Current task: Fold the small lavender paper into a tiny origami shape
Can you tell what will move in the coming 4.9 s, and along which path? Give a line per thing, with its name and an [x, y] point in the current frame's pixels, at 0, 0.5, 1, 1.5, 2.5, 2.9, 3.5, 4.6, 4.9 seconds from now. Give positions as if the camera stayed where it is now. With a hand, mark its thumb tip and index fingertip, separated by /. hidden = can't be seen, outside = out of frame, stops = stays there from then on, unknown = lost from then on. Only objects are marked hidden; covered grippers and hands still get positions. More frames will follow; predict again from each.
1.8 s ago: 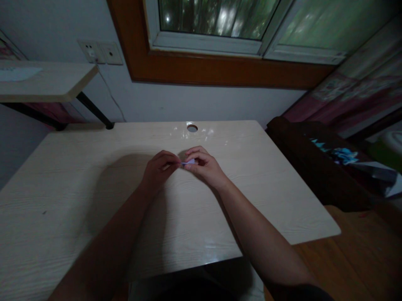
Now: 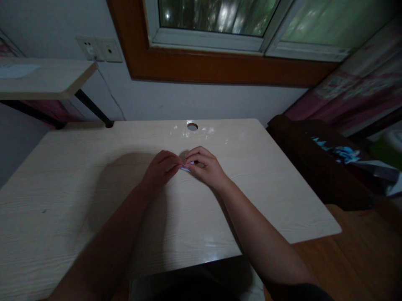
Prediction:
small folded lavender paper: [186, 166] [186, 166] [184, 166] [183, 161] stops
left hand: [181, 166]/[182, 165] [181, 167]/[182, 164] [179, 165]/[181, 163] [178, 163]/[180, 162] [181, 166]/[179, 152] [179, 163]/[177, 153] [173, 158]/[173, 149] [178, 160]/[176, 158] [177, 157]/[175, 160]
right hand: [186, 167]/[185, 165] [187, 165]/[185, 165] [186, 166]/[185, 165] [188, 162]/[188, 162] [187, 158]/[188, 151] [183, 164]/[184, 152] [185, 160]/[189, 151] [189, 159]/[188, 152] [188, 161]/[186, 154]

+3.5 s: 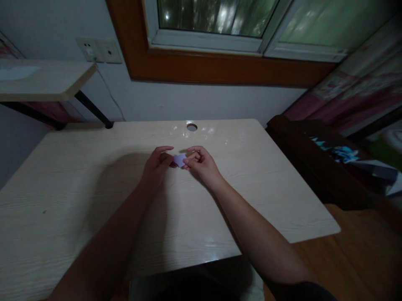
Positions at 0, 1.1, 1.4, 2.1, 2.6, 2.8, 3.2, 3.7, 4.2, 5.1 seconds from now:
left hand: [173, 159]/[173, 150] [178, 161]/[176, 159] [177, 158]/[175, 161] [177, 160]/[177, 160] [180, 163]/[178, 157] [181, 165]/[179, 159] [179, 163]/[178, 160] [179, 162]/[176, 160] [178, 162]/[175, 158] [178, 161]/[177, 154]
right hand: [185, 161]/[189, 152] [189, 160]/[188, 153] [187, 162]/[185, 154] [181, 166]/[182, 163] [183, 163]/[184, 164] [183, 164]/[185, 164] [184, 163]/[185, 164] [184, 163]/[186, 162] [184, 162]/[189, 152] [185, 161]/[191, 152]

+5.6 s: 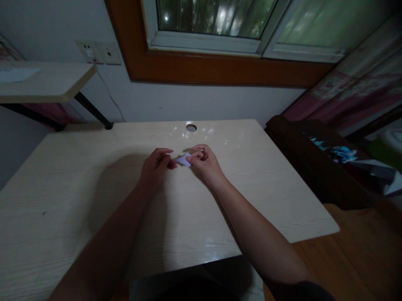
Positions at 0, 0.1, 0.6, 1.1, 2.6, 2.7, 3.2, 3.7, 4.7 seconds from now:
left hand: [170, 156]/[172, 152] [170, 156]/[172, 153] [180, 163]/[177, 166] [179, 164]/[176, 168] [179, 160]/[177, 164] [178, 161]/[177, 161] [175, 159]/[173, 145] [175, 159]/[174, 148] [168, 154]/[167, 142]
right hand: [187, 158]/[193, 150] [186, 159]/[193, 151] [182, 165]/[185, 156] [182, 164]/[185, 156] [184, 160]/[191, 156] [185, 160]/[191, 156] [186, 158]/[193, 154] [187, 158]/[194, 154] [190, 155]/[197, 151]

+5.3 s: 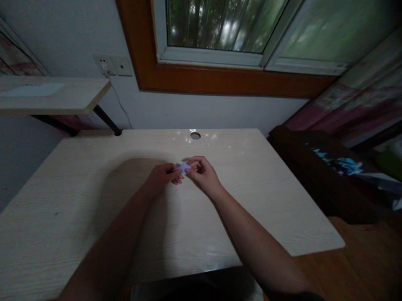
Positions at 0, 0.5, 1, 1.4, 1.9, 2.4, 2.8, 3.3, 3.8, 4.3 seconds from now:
small folded lavender paper: [184, 168] [183, 168] [185, 168] [186, 168] [187, 169] [192, 163] [186, 168] stops
right hand: [187, 171]/[190, 161] [190, 170]/[193, 160] [186, 173]/[186, 163] [189, 170]/[191, 161] [190, 170]/[193, 161] [196, 164]/[201, 155] [189, 171]/[191, 157] [186, 171]/[186, 172] [191, 170]/[190, 170] [187, 169]/[186, 170]

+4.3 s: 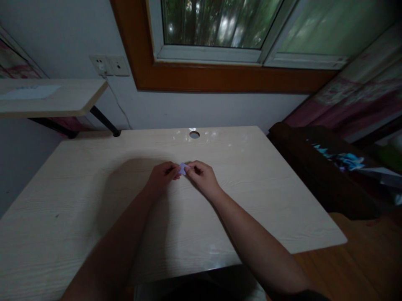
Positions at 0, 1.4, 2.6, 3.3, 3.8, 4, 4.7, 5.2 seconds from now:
small folded lavender paper: [183, 169] [186, 166] [186, 167] [183, 168] [184, 165] [184, 165] [186, 160] [182, 163]
left hand: [180, 169]/[179, 173] [180, 168]/[178, 174] [179, 169]/[177, 174] [182, 171]/[180, 175] [181, 168]/[179, 173] [179, 166]/[179, 172] [166, 160]/[168, 167] [174, 163]/[179, 169]
right hand: [186, 169]/[185, 170] [192, 164]/[192, 168] [191, 164]/[191, 167] [188, 166]/[188, 170] [189, 164]/[189, 168] [191, 164]/[191, 168] [193, 161]/[191, 162] [189, 167]/[186, 163]

